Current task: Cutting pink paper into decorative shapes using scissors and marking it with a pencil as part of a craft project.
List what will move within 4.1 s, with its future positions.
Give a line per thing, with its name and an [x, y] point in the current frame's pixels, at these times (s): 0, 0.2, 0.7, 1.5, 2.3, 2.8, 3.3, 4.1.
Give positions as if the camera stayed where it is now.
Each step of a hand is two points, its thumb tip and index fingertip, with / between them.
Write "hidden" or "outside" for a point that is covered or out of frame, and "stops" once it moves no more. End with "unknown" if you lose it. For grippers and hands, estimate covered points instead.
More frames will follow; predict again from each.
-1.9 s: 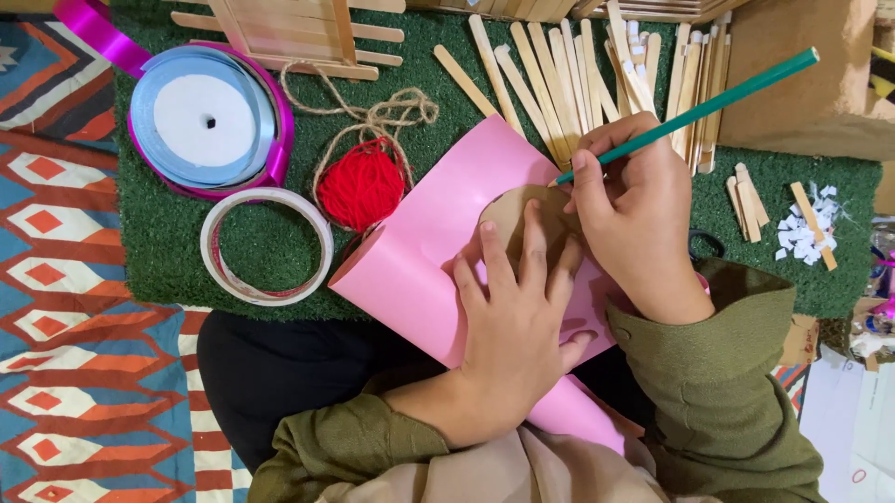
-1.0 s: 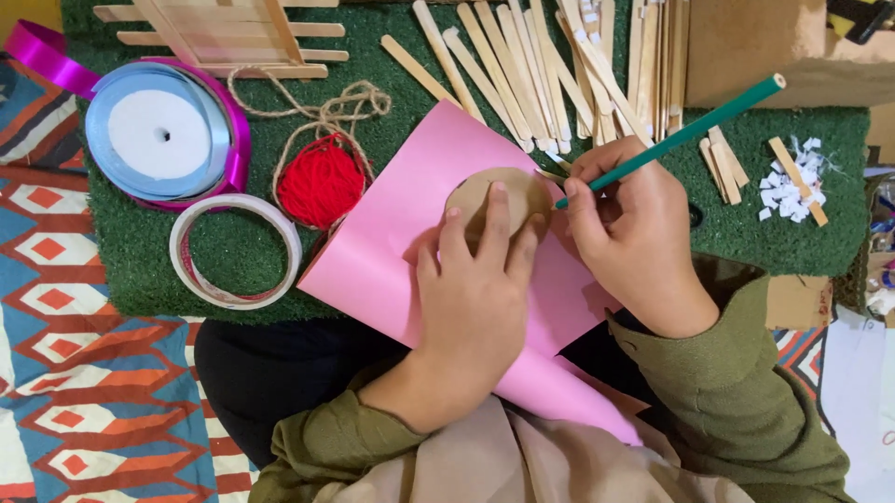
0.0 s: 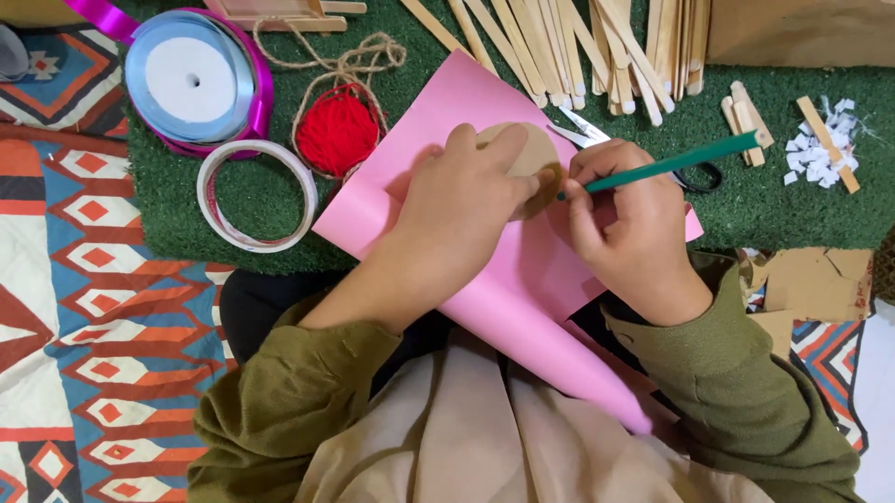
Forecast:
green pencil: [660, 168] [651, 174] [603, 237] [601, 267] [583, 263] [644, 227] [659, 113] [455, 130]
round cardboard template: [517, 168] [524, 167] [527, 165] [553, 154] [546, 169] [542, 178] [518, 160] [527, 164]
roll of pink paper: [482, 307] [481, 308] [486, 314] [490, 301] [484, 302] [485, 301] [480, 286] [481, 278]
left hand: [526, 195]/[531, 187] [537, 197]/[529, 196] [529, 196]/[506, 208] [537, 160]/[524, 170] [537, 162]/[526, 153] [522, 173]/[514, 161] [555, 238]/[532, 190] [541, 219]/[541, 189]
right hand: [574, 188]/[582, 179] [568, 196]/[575, 187] [550, 217]/[554, 208] [502, 228]/[516, 229] [500, 222]/[506, 223] [540, 210]/[553, 208] [615, 126]/[635, 89] [455, 206]/[449, 195]

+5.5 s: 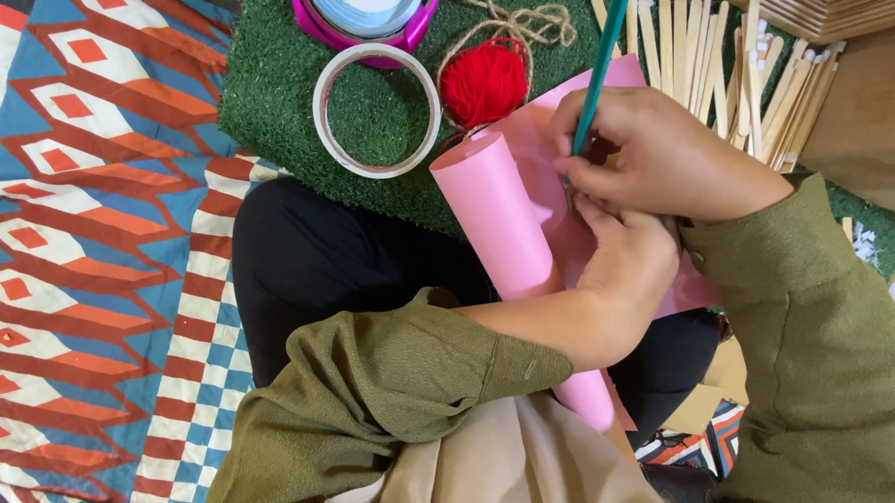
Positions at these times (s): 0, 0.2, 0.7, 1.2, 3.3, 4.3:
green pencil: [596, 84] [600, 75] [636, 55] [672, 57] hidden outside
round cardboard template: [610, 184] [608, 186] [609, 177] [602, 177] [522, 163] [825, 172]
roll of pink paper: [529, 277] [530, 275] [529, 274] [527, 273] [812, 445] [648, 378]
left hand: [624, 234]/[631, 197] [627, 225]/[631, 189] [618, 212]/[624, 180] [635, 202]/[641, 173] [782, 331]/[764, 140] [580, 274]/[498, 219]
right hand: [574, 172]/[566, 154] [575, 156]/[572, 142] [604, 118]/[611, 102] [633, 111]/[643, 93] outside [833, 283]/[847, 263]

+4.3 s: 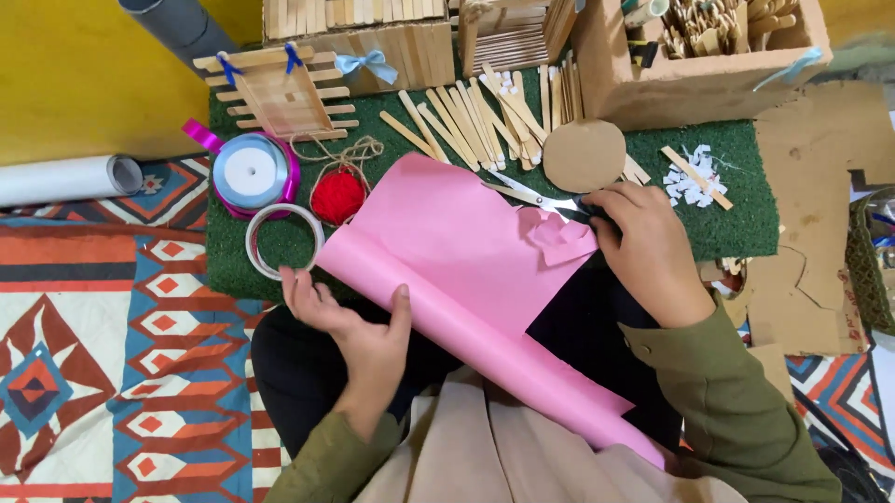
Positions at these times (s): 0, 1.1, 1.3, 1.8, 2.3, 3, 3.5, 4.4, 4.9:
roll of pink paper: [475, 335] [455, 355] [444, 357] [416, 296] [471, 349] [482, 375] [466, 382] [448, 368] [469, 354]
black-handled scissors: [552, 204] [559, 203] [569, 218] [574, 251] [593, 204] [557, 225] [607, 186] [550, 214] [543, 213]
left hand: [410, 288]/[308, 273] [421, 348]/[385, 307] [415, 348]/[375, 306] [413, 300]/[358, 254] [453, 335]/[415, 297] [426, 297]/[367, 263] [414, 226]/[414, 224] [388, 176]/[379, 159] [430, 175]/[444, 165]
right hand: [594, 219]/[582, 203] [567, 249]/[573, 210] [587, 253]/[589, 224] [481, 380]/[521, 286] [548, 264]/[560, 237] [525, 289]/[524, 271] [591, 247]/[553, 202] [520, 260]/[515, 219] [523, 247]/[518, 218]

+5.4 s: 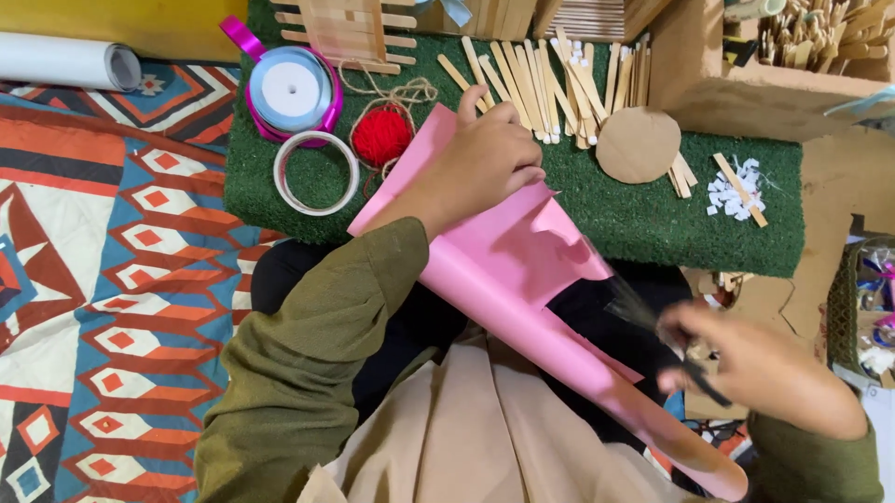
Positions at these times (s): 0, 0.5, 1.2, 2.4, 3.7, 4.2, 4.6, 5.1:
roll of pink paper: [531, 335] [533, 336] [531, 328] [511, 320] [504, 318] stops
black-handled scissors: [664, 333] [582, 312] [570, 299] [558, 308] [541, 298] [532, 295] [520, 284] [543, 277]
left hand: [545, 172]/[532, 178] [555, 172]/[539, 179] [553, 174]/[536, 185] [561, 175]/[554, 181] [572, 164]/[554, 178] [566, 163]/[562, 172] [571, 166]/[569, 171] [488, 142]/[461, 38]
right hand: [668, 376]/[668, 329] [586, 357]/[578, 305] [576, 341]/[576, 299] [535, 346]/[538, 291] [536, 327]/[532, 232] [582, 240]/[533, 244] [598, 243]/[526, 260] [546, 312]/[549, 291]

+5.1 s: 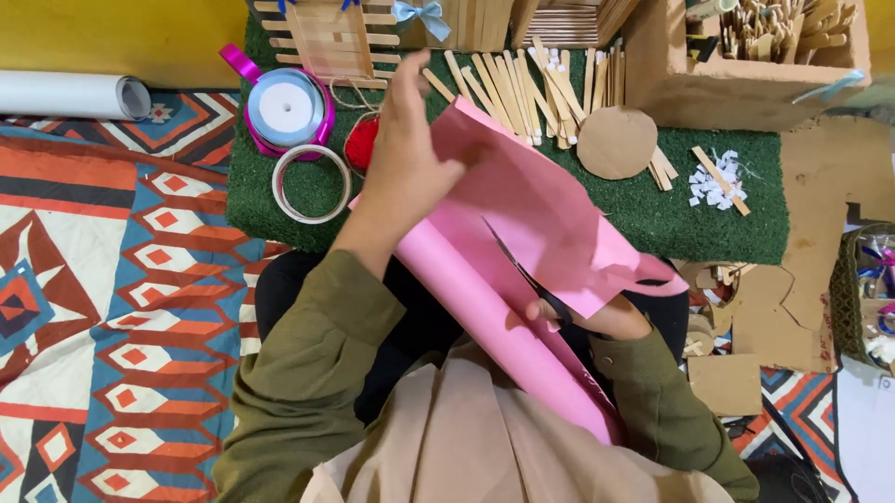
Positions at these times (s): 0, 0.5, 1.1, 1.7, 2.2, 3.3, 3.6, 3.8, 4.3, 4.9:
roll of pink paper: [489, 314] [488, 322] [489, 329] [496, 335] [496, 340] [493, 350] [491, 354] [489, 354] [491, 348] [506, 318]
cut piece of pink paper: hidden hidden hidden hidden hidden hidden hidden hidden [543, 209] [520, 160]
black-handled scissors: [531, 279] [525, 277] [525, 273] [525, 279] [518, 278] [498, 270] [492, 269] [492, 266] [498, 260] [542, 347]
left hand: [470, 152]/[438, 61] [447, 158]/[448, 161] [443, 169]/[464, 176] [465, 185]/[487, 189] [471, 196]/[485, 209] [489, 215]/[495, 219] [465, 203]/[465, 209] [468, 199]/[470, 205] [466, 189]/[483, 205] [416, 157]/[439, 158]
right hand: [535, 313]/[538, 294] [513, 311]/[520, 282] [501, 312]/[518, 275] [497, 317]/[515, 277] [499, 315]/[506, 275] [492, 315]/[503, 284] [493, 321]/[499, 285] [493, 318]/[504, 284] [489, 307]/[505, 285] [525, 395]/[553, 327]

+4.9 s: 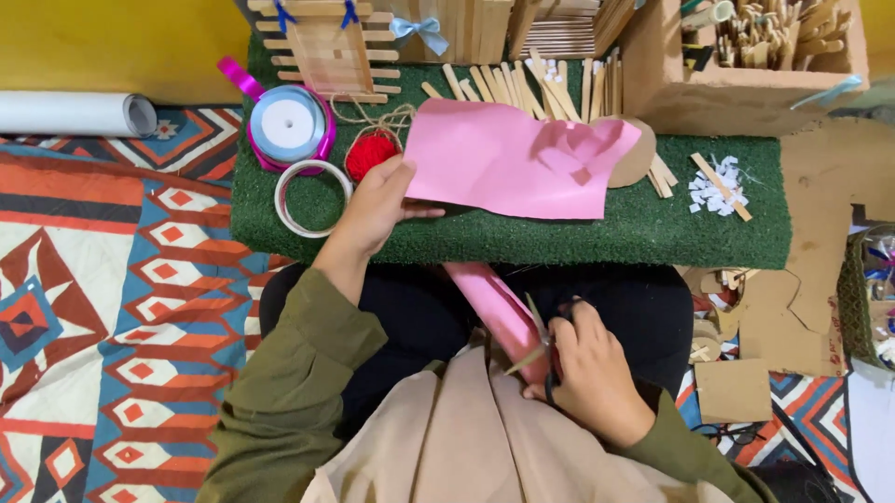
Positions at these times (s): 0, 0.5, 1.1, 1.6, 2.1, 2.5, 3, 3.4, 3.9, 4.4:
roll of pink paper: [506, 319] [553, 359] outside outside outside outside outside outside hidden hidden
cut piece of pink paper: [515, 161] [485, 148] [472, 159] [468, 159] [481, 172] [479, 169] [489, 173] [527, 132] [513, 137] [522, 172]
black-handled scissors: [543, 347] [622, 403] [835, 227] outside outside outside outside [723, 147] [720, 126] [724, 92]
left hand: [411, 161]/[435, 162] [382, 185]/[405, 171] [392, 194]/[410, 173] [391, 205]/[391, 168] [401, 207]/[401, 174] [395, 204]/[406, 180] [388, 201]/[408, 180] [388, 171]/[409, 160] [367, 167]/[394, 143] [412, 191]/[419, 161]
right hand: [527, 394]/[553, 326] [624, 447]/[615, 406] outside outside outside outside outside [636, 144]/[701, 137] [641, 148]/[680, 132] [656, 114]/[696, 87]

